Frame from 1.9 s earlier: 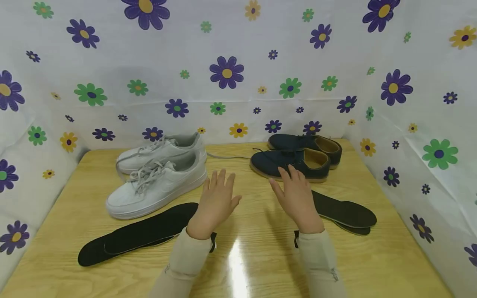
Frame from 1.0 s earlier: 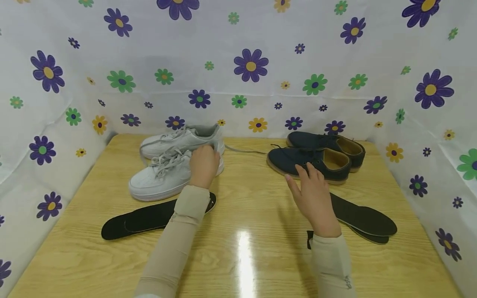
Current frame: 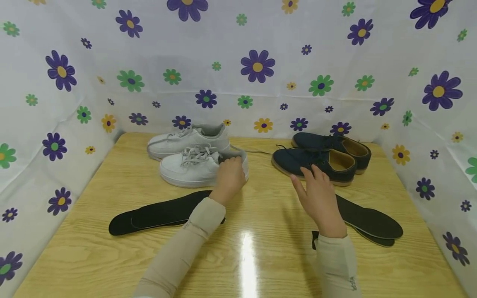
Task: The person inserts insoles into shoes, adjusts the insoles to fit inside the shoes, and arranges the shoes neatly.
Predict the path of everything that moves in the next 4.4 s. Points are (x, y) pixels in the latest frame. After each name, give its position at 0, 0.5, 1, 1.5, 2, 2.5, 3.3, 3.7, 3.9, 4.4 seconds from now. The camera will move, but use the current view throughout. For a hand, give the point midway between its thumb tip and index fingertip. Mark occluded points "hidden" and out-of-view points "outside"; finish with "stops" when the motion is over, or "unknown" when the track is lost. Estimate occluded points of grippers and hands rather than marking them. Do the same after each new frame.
white sneaker: (201, 167) (224, 172) (233, 183) (226, 190) (216, 193) (213, 193) (209, 194) stops
black insole with white underside: (173, 209) (173, 209) (173, 209) (173, 209) (173, 209) (173, 209) (173, 209) (173, 209) (173, 209) (144, 212)
left hand: (233, 167) (250, 182) (254, 207) (234, 220) (210, 227) (199, 228) (191, 229) (190, 229) (193, 227) (160, 197)

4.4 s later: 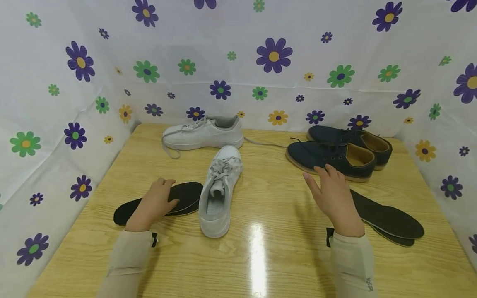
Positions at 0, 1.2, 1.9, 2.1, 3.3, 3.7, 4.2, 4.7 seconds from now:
black insole with white underside: (161, 202) (178, 182) (183, 187) (179, 194) (168, 173) (169, 174) (154, 191) (154, 191)
black insole with white underside: (183, 210) (183, 210) (183, 210) (183, 210) (183, 210) (183, 210) (183, 210) (152, 215)
left hand: (174, 188) (163, 163) (168, 163) (166, 169) (183, 159) (184, 161) (176, 166) (174, 194)

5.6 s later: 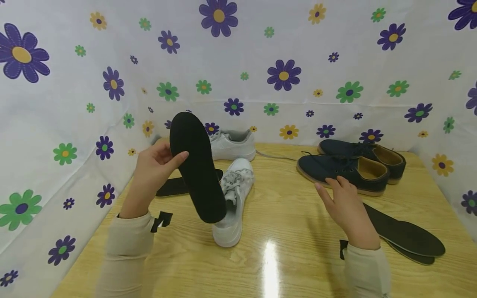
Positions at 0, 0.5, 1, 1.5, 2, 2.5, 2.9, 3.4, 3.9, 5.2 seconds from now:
white sneaker: (235, 199) (235, 199) (235, 199) (235, 199) (235, 199) (235, 199) (232, 192) (229, 189) (232, 181) (238, 183)
black insole with white underside: (198, 168) (240, 160) (258, 159) (279, 179) (270, 176) (258, 218) (249, 224) (217, 206) (207, 203) (209, 212)
left hand: (183, 152) (218, 148) (234, 155) (262, 174) (259, 174) (222, 191) (223, 189) stops
right hand: (308, 180) (308, 178) (299, 168) (271, 179) (265, 184) (250, 203) (239, 214) (225, 205) (220, 203) (209, 216)

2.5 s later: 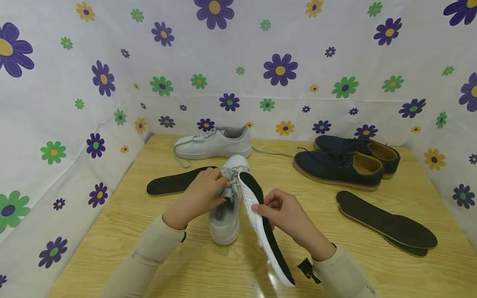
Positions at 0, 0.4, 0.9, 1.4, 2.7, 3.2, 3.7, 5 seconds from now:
white sneaker: (230, 199) (232, 195) (228, 193) (231, 184) (239, 185) (241, 184) (243, 185) (238, 185)
black insole with white underside: (266, 229) (259, 237) (230, 221) (220, 219) (214, 237) (216, 229) (214, 228) (222, 202)
right hand: (249, 203) (238, 215) (223, 205) (218, 204) (207, 218) (212, 208) (211, 208) (214, 216)

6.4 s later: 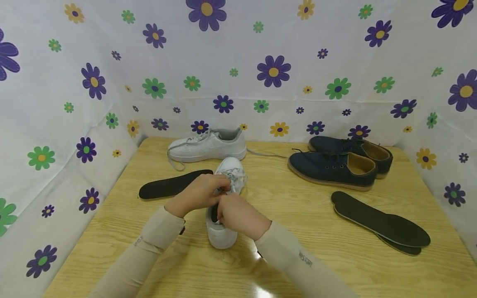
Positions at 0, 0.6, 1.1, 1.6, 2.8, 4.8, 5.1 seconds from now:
white sneaker: (208, 146) (208, 146) (208, 146) (208, 146) (208, 146) (263, 156) (269, 170)
black insole with white underside: (214, 214) (214, 215) (216, 211) (216, 211) (224, 212) stops
left hand: (220, 192) (220, 192) (220, 192) (220, 191) (221, 145) (255, 161) (258, 179)
right hand: (215, 216) (218, 215) (218, 220) (220, 218) (226, 211) unknown

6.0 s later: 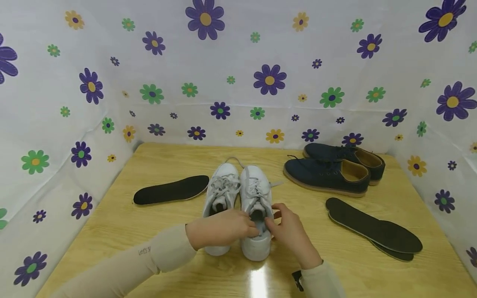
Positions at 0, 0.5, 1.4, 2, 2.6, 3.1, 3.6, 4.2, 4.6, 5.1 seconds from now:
black insole with white underside: (172, 190) (180, 175) (191, 156) (234, 171) (258, 177) (264, 188) (272, 184) (299, 225) (291, 253) (268, 243)
right hand: (259, 210) (257, 210) (261, 201) (235, 197) (264, 187) (266, 189) (264, 182) (284, 205) (274, 233) (260, 226)

